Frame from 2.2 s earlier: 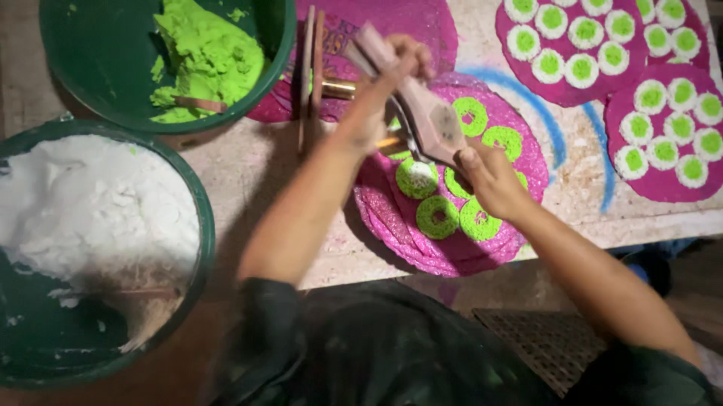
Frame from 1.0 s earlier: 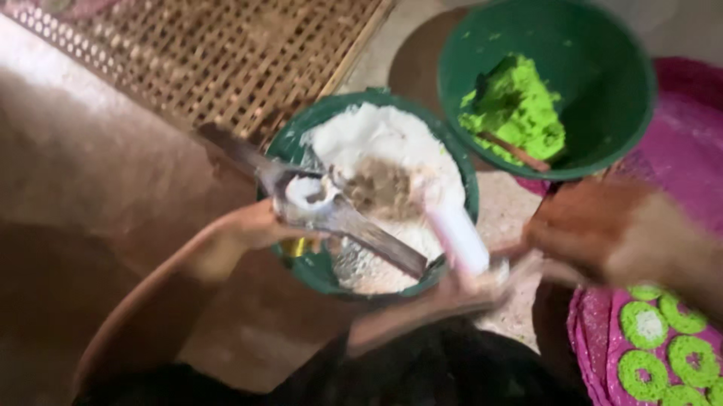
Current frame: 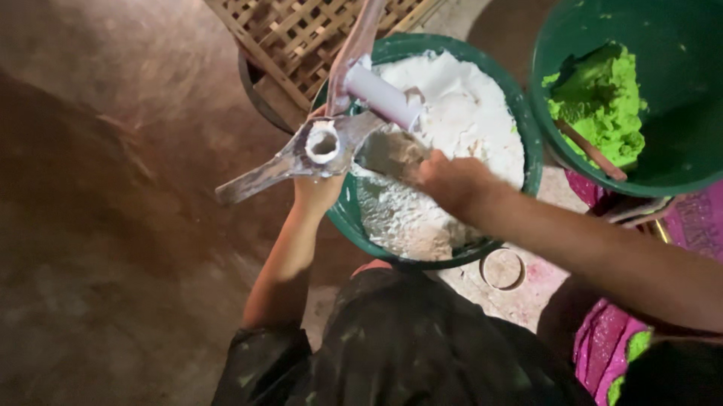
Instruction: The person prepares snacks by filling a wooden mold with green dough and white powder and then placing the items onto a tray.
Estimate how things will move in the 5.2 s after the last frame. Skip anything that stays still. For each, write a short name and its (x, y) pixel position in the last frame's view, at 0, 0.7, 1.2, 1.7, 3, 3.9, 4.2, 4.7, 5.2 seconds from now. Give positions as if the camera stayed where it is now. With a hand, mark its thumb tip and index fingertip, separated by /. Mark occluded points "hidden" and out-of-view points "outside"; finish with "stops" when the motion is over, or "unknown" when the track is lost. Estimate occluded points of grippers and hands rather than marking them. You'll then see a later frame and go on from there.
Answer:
wooden press half with brass barrel: (322, 147) (323, 148) (328, 139) (362, 151) (399, 118) (423, 156) (357, 122) (497, 231) (547, 317)
wooden press half with white plunger: (350, 70) (353, 72) (355, 71) (396, 78) (446, 20) (483, 96) (395, 69) (685, 212) outside
wooden spatula coated in white dough: (407, 175) (425, 177) (432, 217) (508, 234) (471, 164) (500, 174) (483, 176) (431, 205) (387, 229)
left hand: (352, 147)/(333, 116) (356, 145)/(335, 114) (358, 137)/(338, 108) (385, 150)/(375, 120) (414, 127)/(402, 74) (416, 141)/(427, 102) (362, 124)/(359, 99) (487, 275)/(509, 259) (554, 373)/(575, 343)
right hand: (436, 182)/(434, 177) (462, 186)/(442, 171) (471, 231)/(423, 218) (559, 262)/(518, 228) (504, 219)/(496, 168) (508, 196)/(497, 175) (529, 222)/(514, 203) outside/(703, 139) outside

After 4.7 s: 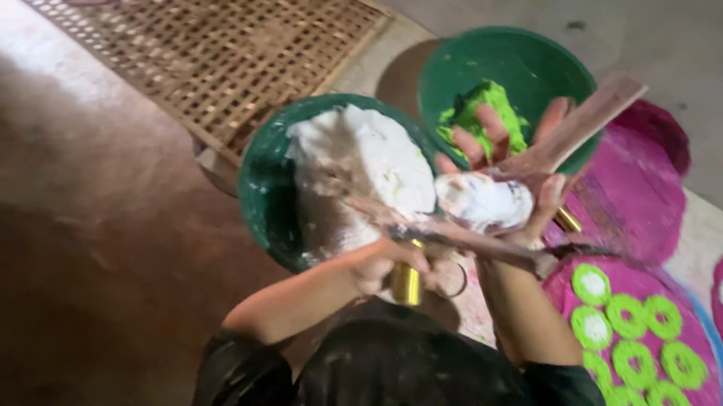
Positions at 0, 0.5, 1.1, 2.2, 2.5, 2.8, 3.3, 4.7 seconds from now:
wooden press half with brass barrel: (424, 231) (487, 301) (685, 388) (632, 381) outside outside (694, 384) (657, 311)
wooden press half with white plunger: (525, 175) (585, 375) outside outside outside outside outside (690, 328)
wooden spatula coated in white dough: (366, 221) (332, 251) stops
left hand: (423, 270)/(440, 254) (504, 350)/(518, 320) (679, 399)/outside (683, 305)/(690, 322) (711, 336)/outside (690, 324)/(697, 342) outside (665, 223)/(672, 239)
right hand: (549, 192)/(524, 124) (600, 384)/(628, 367) outside outside outside outside outside (706, 357)/(675, 382)

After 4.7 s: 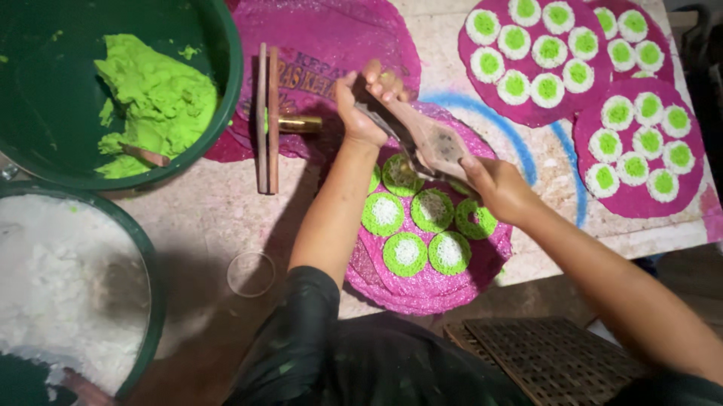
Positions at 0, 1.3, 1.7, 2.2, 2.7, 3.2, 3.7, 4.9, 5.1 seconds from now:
wooden press half with brass barrel: (412, 152) (466, 242) (440, 265) (432, 263) (488, 247) (493, 224) (499, 194) (215, 278) (214, 254)
wooden press half with white plunger: (441, 147) (504, 232) (473, 256) (462, 255) (514, 236) (515, 219) (520, 190) (255, 202) (247, 213)
left hand: (353, 68)/(368, 80) (389, 169)/(413, 128) (389, 167)/(406, 188) (387, 163)/(406, 186) (446, 148)/(455, 168) (458, 122)/(464, 146) (465, 103)/(467, 124) (266, 200)/(246, 190) (268, 199)/(249, 185)
right hand: (468, 159)/(471, 188) (528, 269)/(487, 275) (498, 272)/(494, 295) (486, 269)/(478, 281) (535, 255)/(533, 280) (537, 235)/(526, 256) (538, 210)/(534, 224) (513, 237)/(518, 229) (499, 235)/(510, 228)

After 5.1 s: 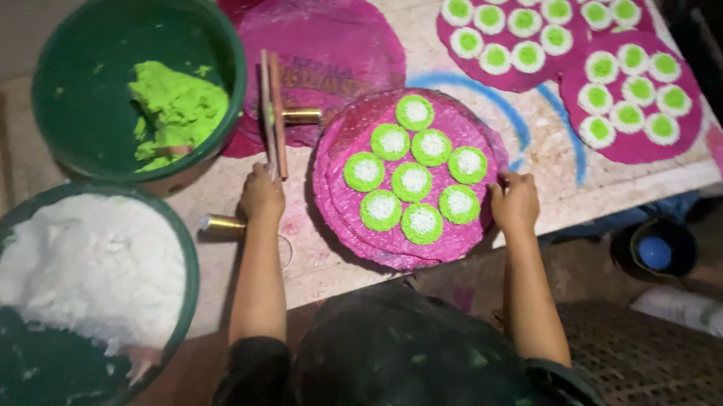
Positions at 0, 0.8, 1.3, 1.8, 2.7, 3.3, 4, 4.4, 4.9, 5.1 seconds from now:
wooden press half with brass barrel: (235, 226) (216, 224) (216, 224) (216, 224) (216, 224) (218, 217) (429, 160) (430, 315) (213, 348) (27, 341)
wooden press half with white plunger: (261, 187) (237, 226) (237, 226) (237, 226) (237, 226) (233, 229) (449, 136) (464, 334) (301, 348) (227, 300)
pink mat with green ring snacks: (409, 180) (409, 182) (518, 158) (576, 123) (528, 122) stops
thin white ring: (280, 250) (280, 250) (280, 250) (280, 250) (280, 250) (287, 265) (375, 194) (352, 193) stops
left hand: (278, 177)/(261, 166) (330, 172)/(326, 163) (435, 107)/(432, 100) (510, 91)/(503, 75) (271, 242)/(252, 224) (269, 256)/(268, 250) (399, 201)/(377, 159) (424, 317)/(432, 303) (198, 354)/(218, 327) (56, 367)/(87, 346)
right hand: (492, 185)/(501, 178) (495, 175)/(501, 177) (627, 131)/(628, 131) (668, 123)/(687, 113) (300, 154)/(303, 125) (234, 194)/(225, 189) (472, 181)/(468, 171) (501, 338)/(465, 282) (303, 349)/(331, 319) (240, 260)/(224, 252)

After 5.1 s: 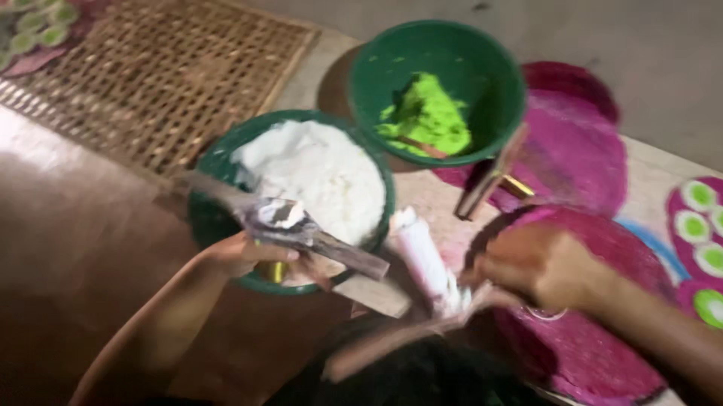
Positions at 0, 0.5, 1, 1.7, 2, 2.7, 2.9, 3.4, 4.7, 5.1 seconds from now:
wooden press half with brass barrel: (280, 220) (288, 217) (271, 209) (227, 205) (227, 202) (231, 201) (228, 208) (236, 210) (318, 210) (323, 193)
wooden press half with white plunger: (446, 310) (307, 145) (260, 144) (204, 143) (203, 142) (208, 141) (205, 146) (218, 146) (346, 159) (346, 141)
wooden spatula coated in white dough: (317, 267) (317, 267) (317, 267) (307, 233) (302, 186) (324, 227) (336, 240) (314, 220) (350, 198) (340, 198)
left hand: (293, 257)/(317, 258) (307, 227)/(294, 201) (297, 200)/(275, 180) (248, 193)/(213, 177) (246, 192)/(215, 174) (249, 192)/(218, 176) (246, 194)/(218, 181) (255, 202)/(223, 184) (331, 218)/(321, 190) (325, 196)/(314, 158)
right hand: (491, 292)/(480, 275) (348, 212)/(324, 145) (317, 198)/(313, 175) (330, 243)/(334, 243) (330, 188)/(324, 183) (351, 224)/(331, 230) (359, 240)/(328, 236) (335, 228)/(324, 217) (367, 208)/(357, 200) (362, 204)/(361, 198)

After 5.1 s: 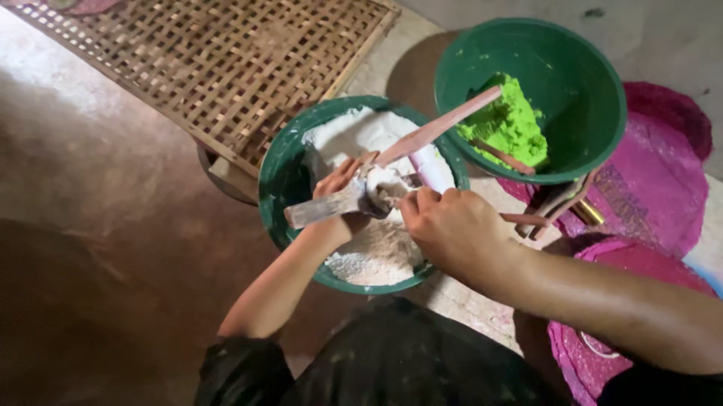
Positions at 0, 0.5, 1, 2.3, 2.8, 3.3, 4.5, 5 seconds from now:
wooden press half with brass barrel: (378, 192) (360, 185) (381, 194) (345, 150) (304, 98) (466, 255) (652, 390) (655, 384)
wooden press half with white plunger: (412, 143) (412, 143) (438, 163) (382, 80) (324, 34) (661, 257) outside outside
wooden spatula coated in white dough: (412, 204) (451, 208) (444, 195) (433, 208) (420, 237) hidden (446, 299) (446, 299)
left hand: (380, 195)/(377, 155) (371, 195)/(373, 168) (396, 208)/(401, 184) (367, 155)/(358, 117) (328, 118)/(314, 94) (478, 302)/(502, 272) (666, 275)/outside (652, 291)/(682, 289)
right hand: (429, 213)/(429, 206) (501, 212)/(476, 202) (463, 206)/(474, 200) (447, 233)/(438, 208) (429, 254)/(415, 223) (664, 273)/(613, 200) outside outside

